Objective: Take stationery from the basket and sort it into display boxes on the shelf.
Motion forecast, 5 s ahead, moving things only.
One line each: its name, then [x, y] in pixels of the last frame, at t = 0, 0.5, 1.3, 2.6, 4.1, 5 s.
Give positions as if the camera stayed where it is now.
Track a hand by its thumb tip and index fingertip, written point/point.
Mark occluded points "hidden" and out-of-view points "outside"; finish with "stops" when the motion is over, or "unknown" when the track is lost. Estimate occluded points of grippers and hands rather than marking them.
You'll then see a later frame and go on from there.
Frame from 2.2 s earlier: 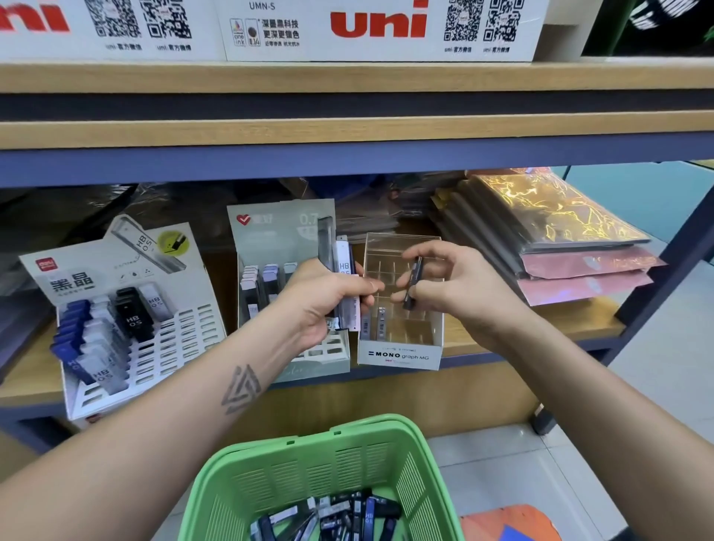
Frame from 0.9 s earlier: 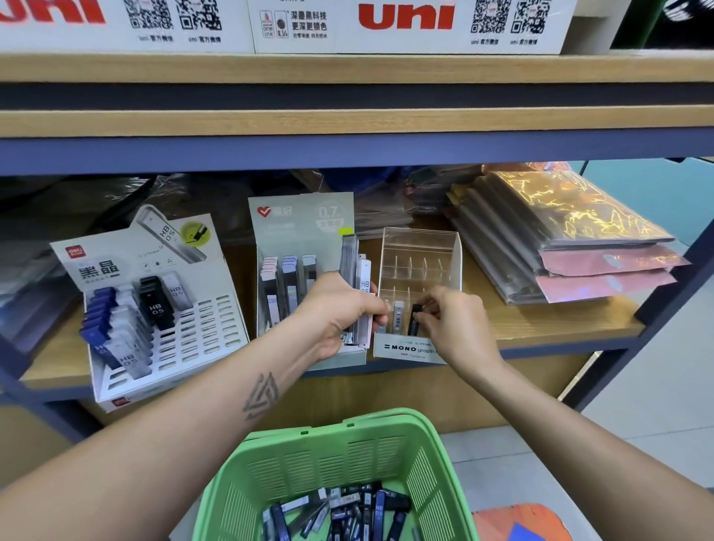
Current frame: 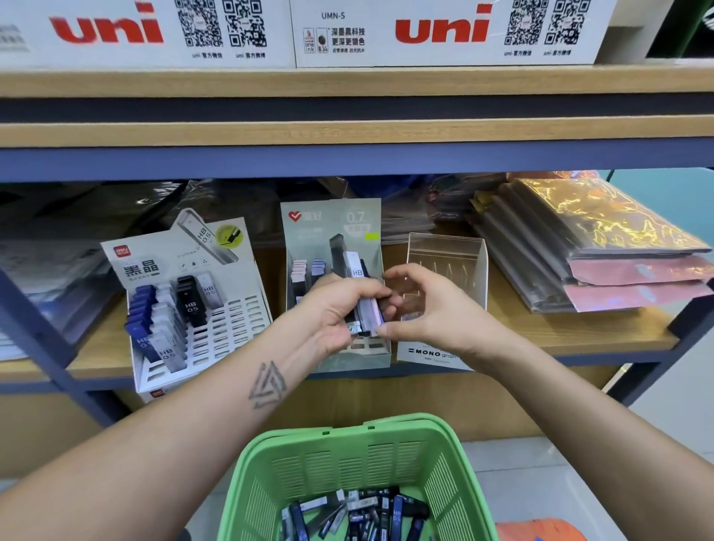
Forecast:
bunch of pencil lead cases: [354, 284] [334, 279] [344, 277] [370, 291] [371, 294] [371, 297]
pink lead case: [373, 316] [379, 293] [403, 289] [460, 325] hidden hidden
left hand: [387, 300]/[386, 292] [373, 279]/[362, 280] [383, 306]/[368, 286] [405, 315]/[390, 311] [405, 320]/[393, 306] [394, 328]/[407, 311]
right hand: [379, 334]/[383, 280] [403, 304]/[393, 294] [423, 297]/[420, 278] [466, 311]/[461, 309] [445, 307]/[439, 303] [394, 285]/[388, 284]

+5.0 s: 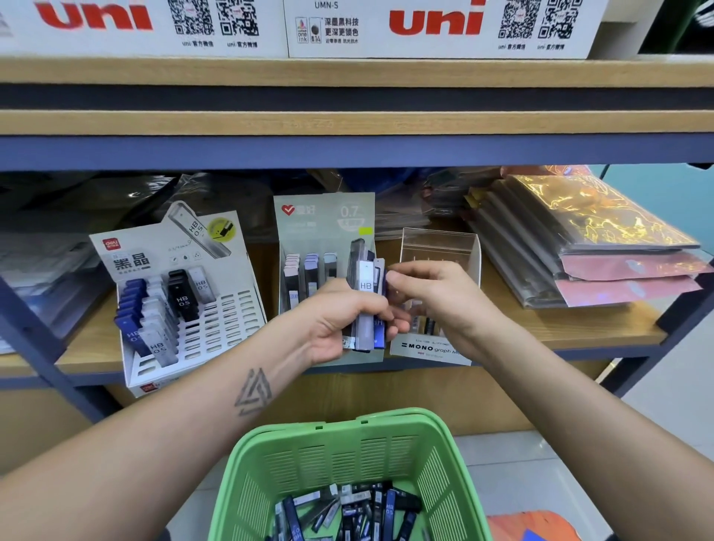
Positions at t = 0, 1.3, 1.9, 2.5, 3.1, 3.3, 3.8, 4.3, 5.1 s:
bunch of pencil lead cases: [364, 290] [280, 263] [125, 258] outside outside outside [40, 283] [189, 277] [250, 267]
blue HB lead case: [379, 301] [349, 283] [236, 279] [104, 320] [119, 334] [124, 336] [129, 342] stops
small white lead case: hidden hidden hidden [2, 266] outside outside [60, 271] [250, 282] [310, 275]
left hand: [387, 321]/[400, 305] [319, 260]/[323, 269] [178, 263]/[175, 264] [58, 291]/[53, 293] [50, 296]/[40, 299] [57, 300]/[48, 301] [107, 302]/[112, 299] [233, 289]/[232, 293] [293, 286]/[287, 279]
right hand: [387, 279]/[382, 277] [341, 279]/[329, 263] [261, 268]/[266, 252] [104, 307]/[100, 301] [116, 326]/[103, 316] [114, 316]/[114, 314] [139, 279]/[137, 261] [282, 287]/[280, 273] [339, 275]/[338, 263]

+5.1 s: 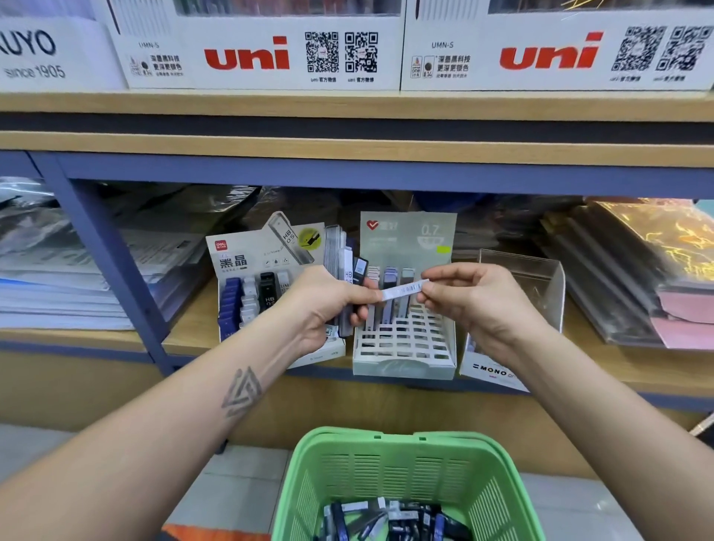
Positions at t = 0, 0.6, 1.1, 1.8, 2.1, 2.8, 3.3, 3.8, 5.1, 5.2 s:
bunch of pencil lead cases: [345, 277] [413, 304] [431, 313] [432, 318] [428, 316] [398, 312] [322, 292] [229, 270] [206, 274] [209, 274]
small white lead case: [403, 290] [502, 307] [496, 338] [496, 338] hidden hidden hidden [479, 339] hidden hidden
clear HB lead case: hidden hidden hidden hidden [434, 333] [408, 336] [401, 312] [315, 309] [300, 285] [301, 284]
black HB lead case: hidden hidden hidden hidden hidden hidden [324, 319] [241, 283] [220, 285] [224, 285]
left hand: [381, 298]/[376, 291] [445, 300]/[443, 311] [462, 312]/[460, 322] [463, 315]/[460, 327] [462, 312]/[464, 329] [445, 317]/[438, 330] [344, 289]/[341, 301] [251, 268]/[260, 276] [227, 276]/[235, 288] [230, 275]/[238, 286]
right hand: [426, 292]/[425, 281] [507, 298]/[501, 286] [505, 324]/[498, 318] [503, 330]/[498, 320] [465, 309]/[457, 304] [428, 299]/[422, 299] [413, 283]/[416, 280] [319, 296]/[317, 291] [305, 267]/[301, 262] [309, 267]/[302, 262]

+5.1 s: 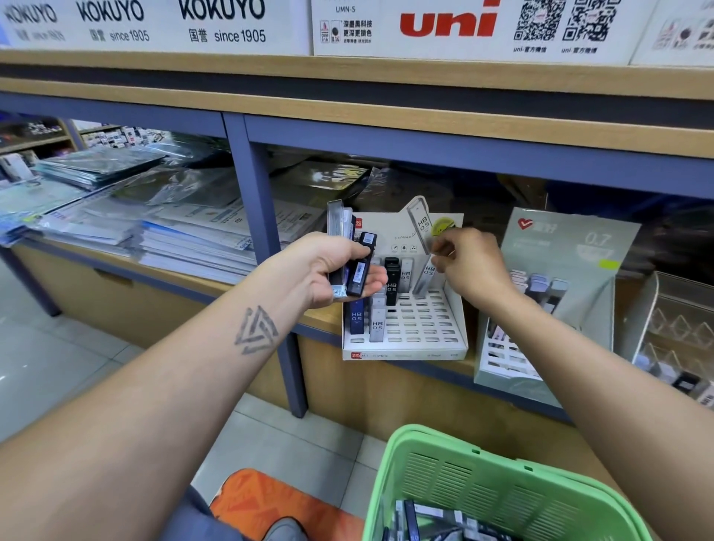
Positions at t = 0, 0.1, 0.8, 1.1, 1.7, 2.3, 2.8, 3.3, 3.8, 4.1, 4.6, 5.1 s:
bunch of pencil lead cases: [349, 251] [352, 251] [358, 251] [356, 252] [378, 259] [394, 265] [385, 257] [365, 245] [357, 247] [357, 249] [370, 251] [361, 257]
clear HB lead case: [425, 277] [426, 275] [410, 278] [407, 278] hidden hidden hidden [408, 279] hidden hidden hidden hidden
black HB lead case: [360, 264] [364, 265] [370, 264] [368, 266] [397, 274] [439, 274] [434, 270] [438, 264] [399, 285] [394, 288] [394, 296] [394, 296]
blue HB lead case: hidden hidden hidden hidden [386, 247] [408, 258] [401, 243] [380, 228] [372, 231] [371, 232] [382, 244] [423, 260]
left hand: [367, 256]/[375, 269] [370, 256]/[377, 268] [376, 257]/[381, 269] [375, 259]/[381, 270] [403, 265]/[410, 285] [421, 281]/[425, 291] [405, 287]/[418, 275] [389, 261]/[392, 265] [374, 264]/[381, 266] [375, 264]/[381, 269] [394, 273]/[403, 274] [394, 271]/[405, 280]
right hand: [436, 258]/[432, 253] [439, 259]/[432, 253] [420, 260]/[414, 254] [416, 258]/[407, 255] [424, 255]/[413, 246] [465, 264]/[457, 248] [459, 264]/[453, 245] [453, 243]/[452, 233] [407, 268]/[402, 258] [405, 276]/[392, 269] [413, 249]/[406, 236] [451, 250]/[451, 247]

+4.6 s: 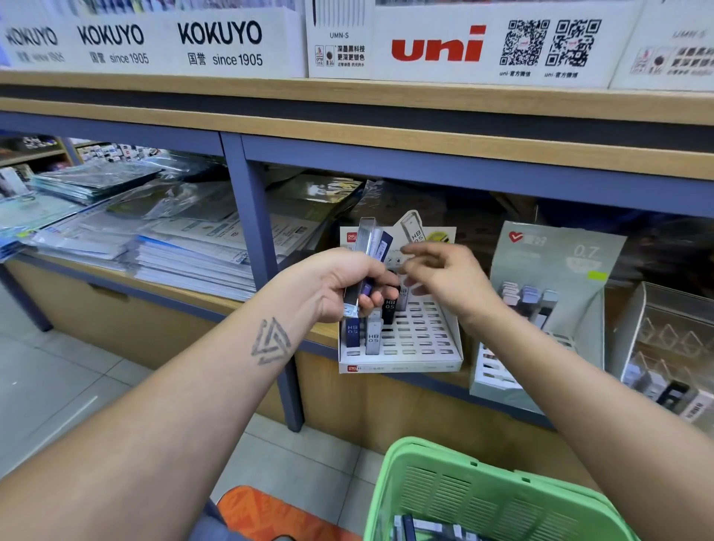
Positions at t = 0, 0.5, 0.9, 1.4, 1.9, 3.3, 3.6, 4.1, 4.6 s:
bunch of pencil lead cases: [366, 265] [357, 271] [356, 259] [368, 255] [345, 254] [317, 269] [320, 267] [365, 283] hidden
blue HB lead case: [377, 259] [417, 274] [415, 288] [426, 307] [411, 320] [352, 330] [351, 330] [353, 337] [353, 337]
clear HB lead case: hidden hidden hidden [379, 233] hidden hidden hidden [397, 287] [416, 282]
left hand: [390, 287]/[399, 287] [390, 285]/[401, 294] [380, 285]/[388, 271] [392, 281]/[395, 273] [365, 270]/[367, 269] [331, 288]/[336, 288] [339, 283]/[343, 284] [400, 296]/[408, 309] [390, 304]/[391, 290]
right hand: [408, 263]/[401, 250] [445, 264]/[445, 261] [438, 313]/[431, 287] [423, 303]/[415, 266] [410, 289]/[408, 289] [360, 311]/[349, 311] [367, 303]/[351, 303] [420, 269]/[419, 263] [442, 274]/[437, 263]

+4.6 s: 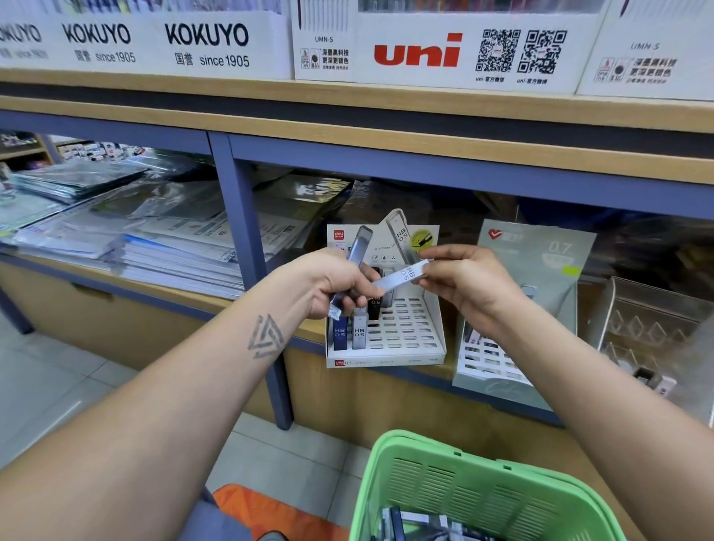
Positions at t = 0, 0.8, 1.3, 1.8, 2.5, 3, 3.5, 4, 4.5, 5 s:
clear HB lead case: [399, 277] [399, 287] [390, 292] stops
long grey lead case: [349, 271] [363, 257] [365, 261] [366, 254] [411, 279] [489, 271] [551, 319] [540, 306] [528, 315] [530, 315]
left hand: [375, 298]/[376, 285] [357, 282]/[356, 276] [358, 285]/[354, 279] [365, 282]/[365, 274] [386, 297]/[391, 288] [481, 265]/[464, 245] [494, 269]/[503, 264] [507, 285]/[515, 282] stops
right hand: [424, 270]/[420, 259] [407, 271]/[403, 263] [394, 281]/[388, 278] [404, 270]/[394, 250] [445, 263]/[438, 246] [517, 301]/[516, 288] [545, 317]/[553, 269] [548, 292]/[550, 271] [533, 306]/[533, 288] [553, 302]/[535, 285]

